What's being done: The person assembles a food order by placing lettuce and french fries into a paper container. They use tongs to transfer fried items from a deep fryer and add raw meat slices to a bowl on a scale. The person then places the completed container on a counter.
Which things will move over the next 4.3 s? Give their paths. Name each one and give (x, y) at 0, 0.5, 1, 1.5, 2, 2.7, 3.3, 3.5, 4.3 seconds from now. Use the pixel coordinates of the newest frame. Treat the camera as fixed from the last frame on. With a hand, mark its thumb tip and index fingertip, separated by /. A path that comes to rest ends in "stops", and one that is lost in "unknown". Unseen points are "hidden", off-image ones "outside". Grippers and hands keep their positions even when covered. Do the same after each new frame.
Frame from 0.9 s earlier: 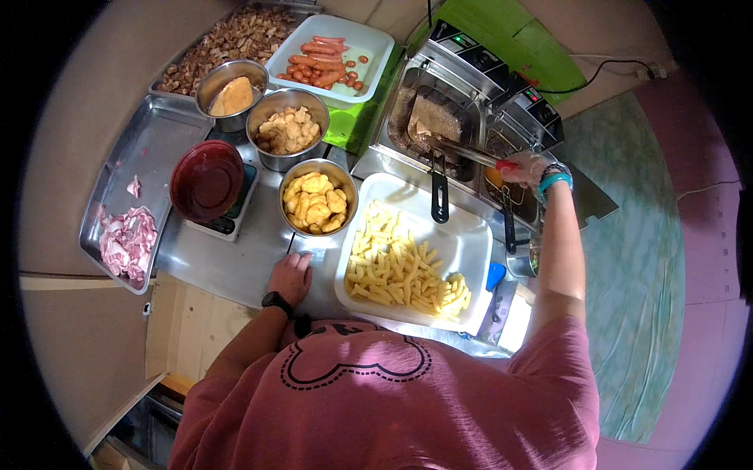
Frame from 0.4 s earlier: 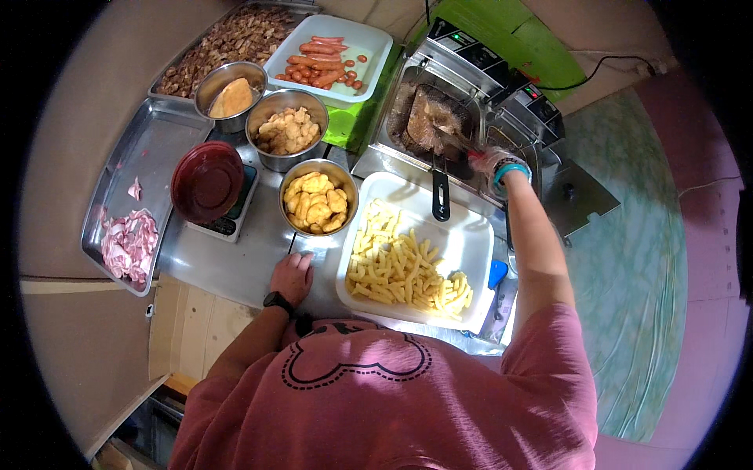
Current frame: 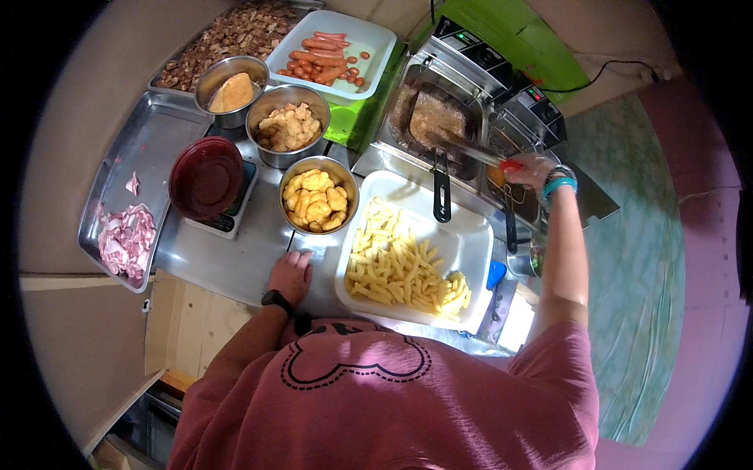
metal tongs with red handle: (474, 150) (454, 141) (462, 153) (449, 140) (473, 150) (469, 156) (486, 153) (482, 174) (487, 186)
frying meat slices: (434, 121) (430, 121) (434, 123) (431, 121) (436, 122) (435, 121) (439, 125) (441, 134) (441, 131)
right hand: (503, 178)/(505, 170) (472, 167)/(478, 159) (487, 177)/(490, 162) (471, 167)/(478, 157) (503, 165)/(512, 156) (501, 182)/(503, 169) (501, 197)/(513, 186) (506, 205)/(516, 193) (506, 225)/(515, 212)

